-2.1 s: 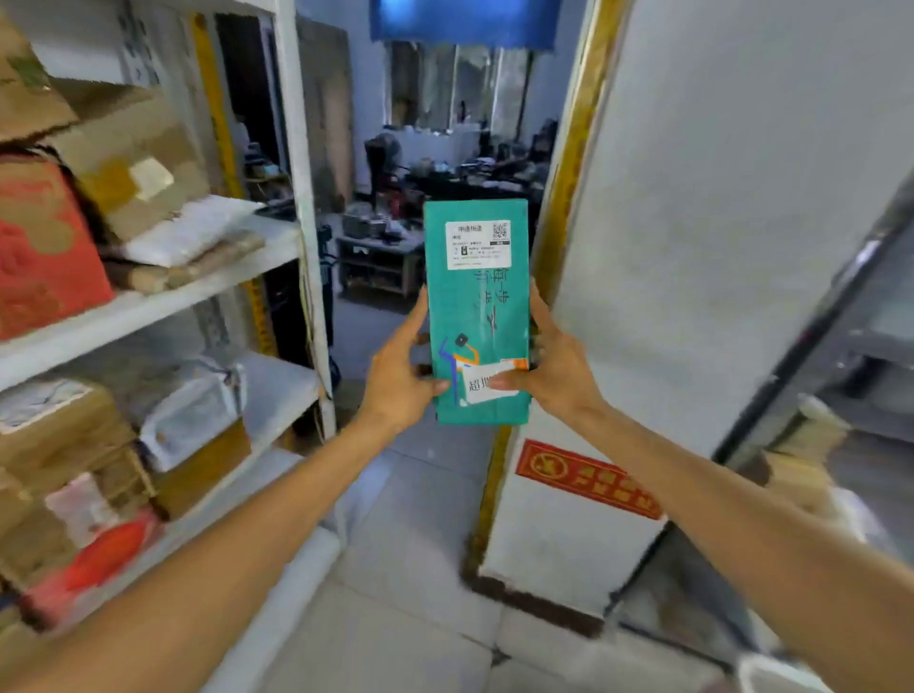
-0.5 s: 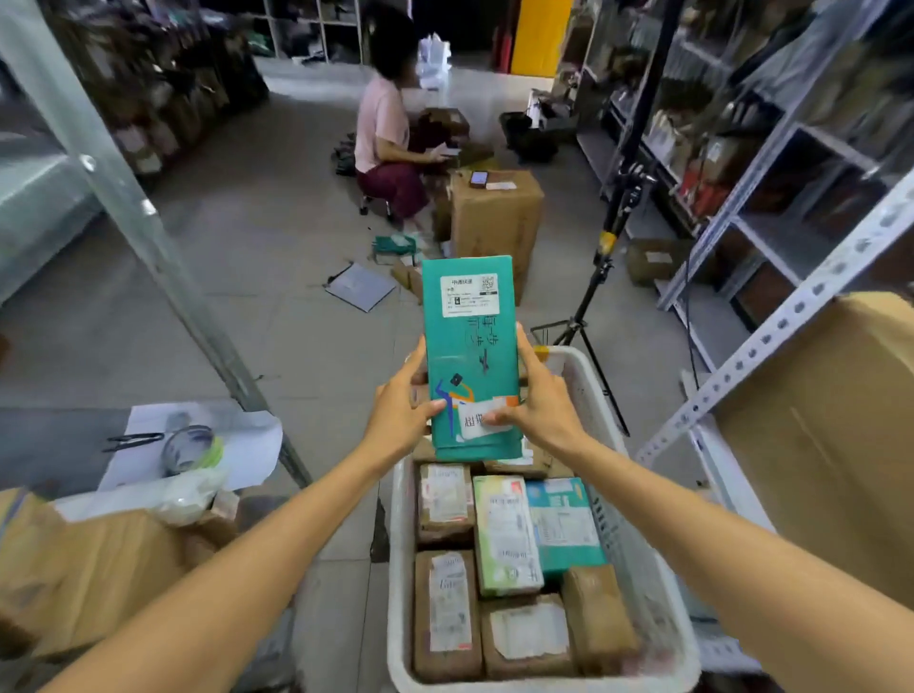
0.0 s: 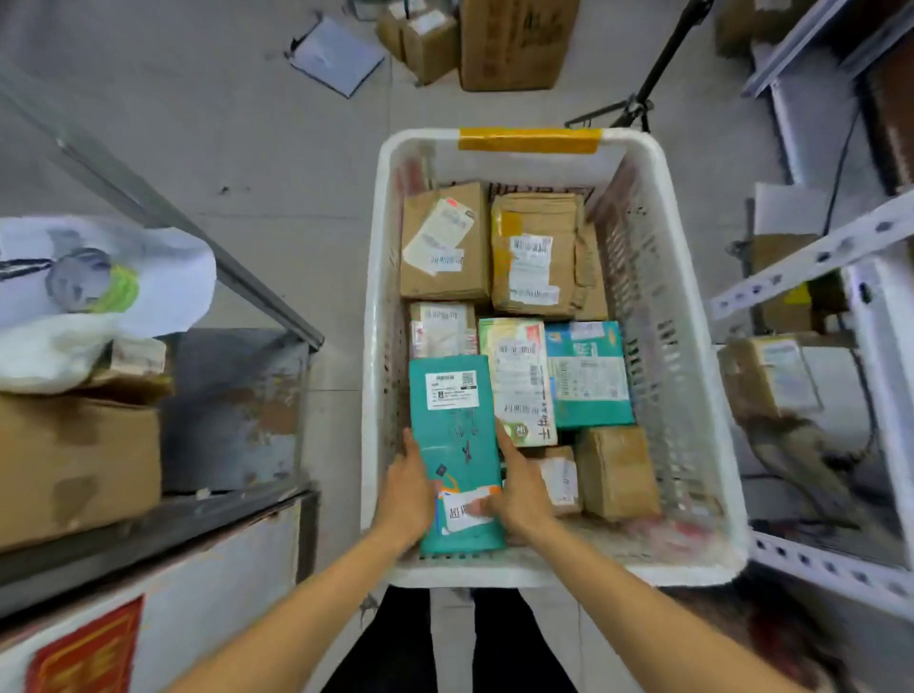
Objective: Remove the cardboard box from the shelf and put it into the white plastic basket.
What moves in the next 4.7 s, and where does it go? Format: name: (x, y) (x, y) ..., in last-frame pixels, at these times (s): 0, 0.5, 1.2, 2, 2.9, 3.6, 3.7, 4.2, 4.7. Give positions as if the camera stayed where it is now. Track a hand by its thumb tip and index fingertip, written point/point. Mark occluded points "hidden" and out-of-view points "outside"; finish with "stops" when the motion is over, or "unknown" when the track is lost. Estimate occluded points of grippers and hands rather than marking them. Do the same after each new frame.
teal box with white labels: (456, 451) (445, 454) (448, 458) (494, 538) stops
left hand: (444, 475)/(418, 425) (440, 501)/(417, 458) (445, 472)/(446, 438) (252, 483)/(220, 409) unknown
right hand: (471, 508)/(494, 419) (453, 507)/(476, 442) (462, 505)/(467, 428) (393, 440)/(352, 302) unknown

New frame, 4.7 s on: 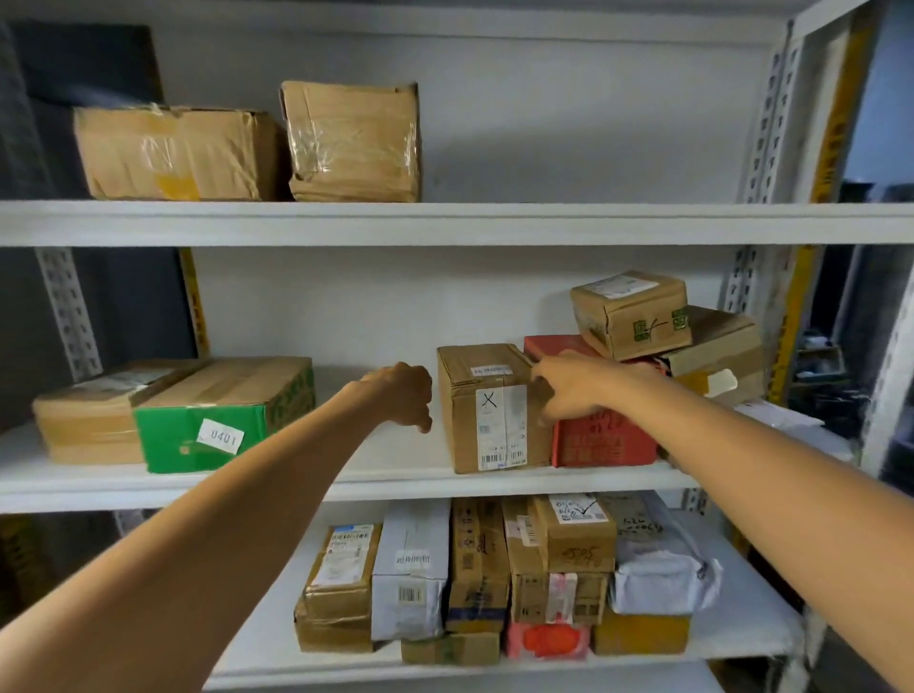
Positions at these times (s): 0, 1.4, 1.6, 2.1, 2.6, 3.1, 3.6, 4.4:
plain brown cardboard box with X-marked label: (493, 407) (460, 412) (460, 413) (498, 496) outside hidden hidden hidden
left hand: (432, 422)/(425, 392) (433, 412)/(408, 392) (427, 450)/(417, 389) (462, 536)/(440, 449) outside/(703, 666) unknown
right hand: (537, 415)/(534, 390) (453, 409)/(510, 346) (459, 449)/(504, 356) (504, 562)/(540, 453) outside unknown

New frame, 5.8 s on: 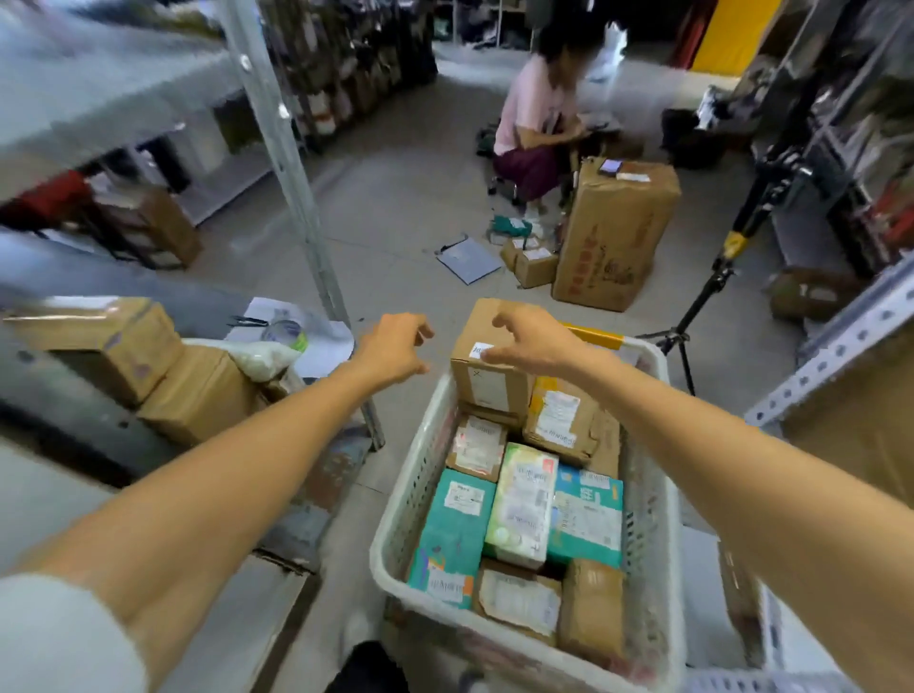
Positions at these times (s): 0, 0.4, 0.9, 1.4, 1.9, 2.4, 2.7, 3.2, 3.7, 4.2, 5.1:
left hand: (430, 369)/(428, 335) (244, 393)/(237, 362) outside unknown
right hand: (478, 351)/(495, 324) (294, 362)/(300, 305) outside unknown

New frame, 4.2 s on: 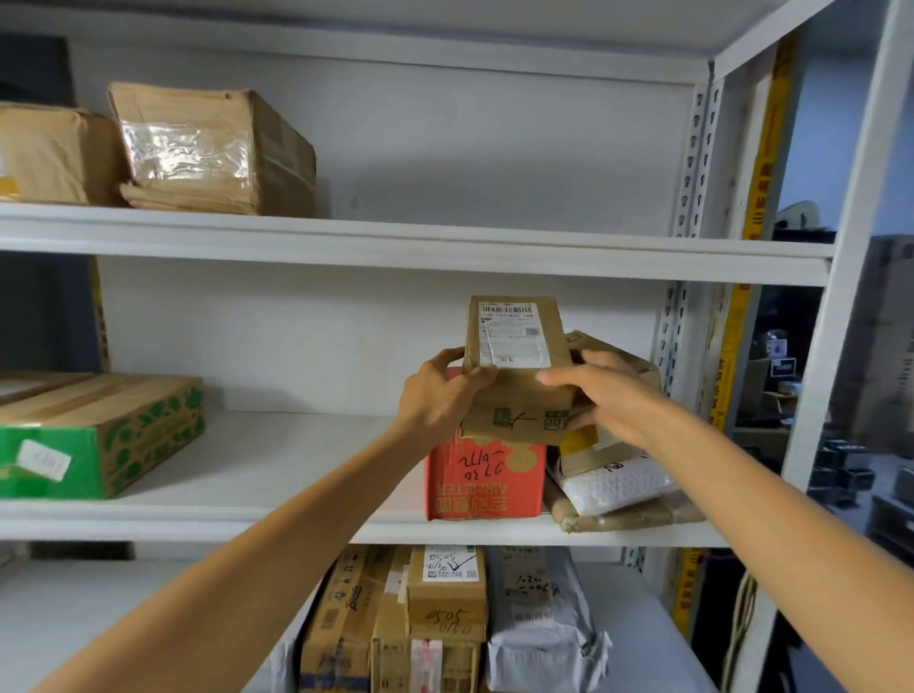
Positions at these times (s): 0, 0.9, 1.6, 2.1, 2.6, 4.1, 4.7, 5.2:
small cardboard box with green print: (516, 367) (414, 357) (240, 383) (250, 391) (275, 470) (174, 448) stops
red box with gold print: (486, 472) (486, 472) (486, 472) (486, 472) (486, 472) (486, 472) (486, 472) (478, 441)
left hand: (498, 368)/(476, 343) (382, 441)/(358, 359) (124, 415)/(136, 341) (90, 346)/(194, 371) (218, 454)/(216, 417) (234, 515)/(246, 476) (398, 474)/(388, 435) (457, 424)/(442, 402)
right hand: (534, 380)/(544, 368) (421, 423)/(461, 368) (203, 421)/(223, 384) (222, 368)/(257, 407) (254, 511)/(292, 427) (229, 528)/(275, 482) (470, 505)/(493, 467) (508, 460)/(530, 430)

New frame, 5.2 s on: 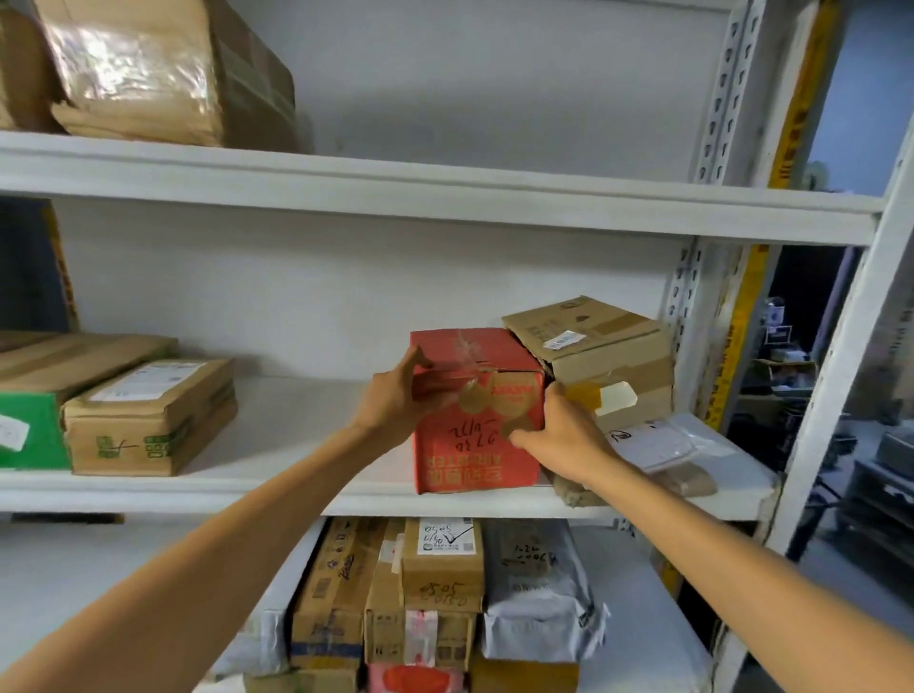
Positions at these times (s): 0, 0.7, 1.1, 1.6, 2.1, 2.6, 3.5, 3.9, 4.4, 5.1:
red box with gold print: (477, 410) (364, 414) (332, 424) (351, 384) (337, 408) (361, 406) (262, 406) (256, 403) (248, 402) (248, 402)
left hand: (455, 393)/(439, 369) (297, 466)/(315, 401) (210, 486)/(233, 431) (162, 570)/(218, 341) (149, 454)/(270, 426) (210, 362)/(246, 318) (177, 386)/(195, 342) (178, 417)/(200, 347) (398, 536)/(418, 467) (549, 481)/(526, 433)
right hand: (510, 432)/(534, 400) (371, 471)/(402, 415) (325, 530)/(385, 428) (425, 449)/(423, 420) (324, 394)/(358, 325) (375, 418)/(392, 354) (273, 347)/(318, 343) (250, 381)/(287, 396) (463, 542)/(495, 507) (659, 484)/(673, 473)

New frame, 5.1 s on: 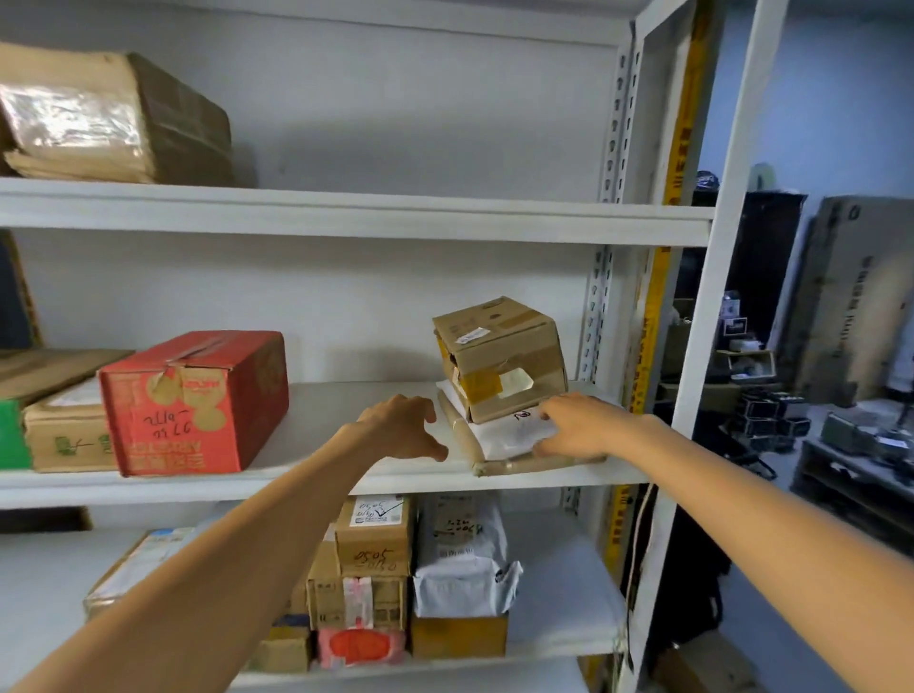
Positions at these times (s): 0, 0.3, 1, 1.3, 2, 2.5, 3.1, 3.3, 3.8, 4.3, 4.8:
cardboard box with heart print and yellow tape: (500, 357) (500, 357) (501, 355) (504, 352) (507, 345) (611, 446) hidden hidden hidden hidden hidden
left hand: (446, 451)/(434, 415) (448, 436)/(438, 399) (476, 347)/(470, 344) (467, 324)/(464, 338) (444, 436)/(434, 359) (472, 523)/(493, 418) outside unknown
right hand: (529, 447)/(545, 439) (546, 418)/(558, 398) (522, 359)/(547, 335) (552, 314)/(565, 346) (512, 428)/(550, 340) (542, 576)/(645, 475) unknown

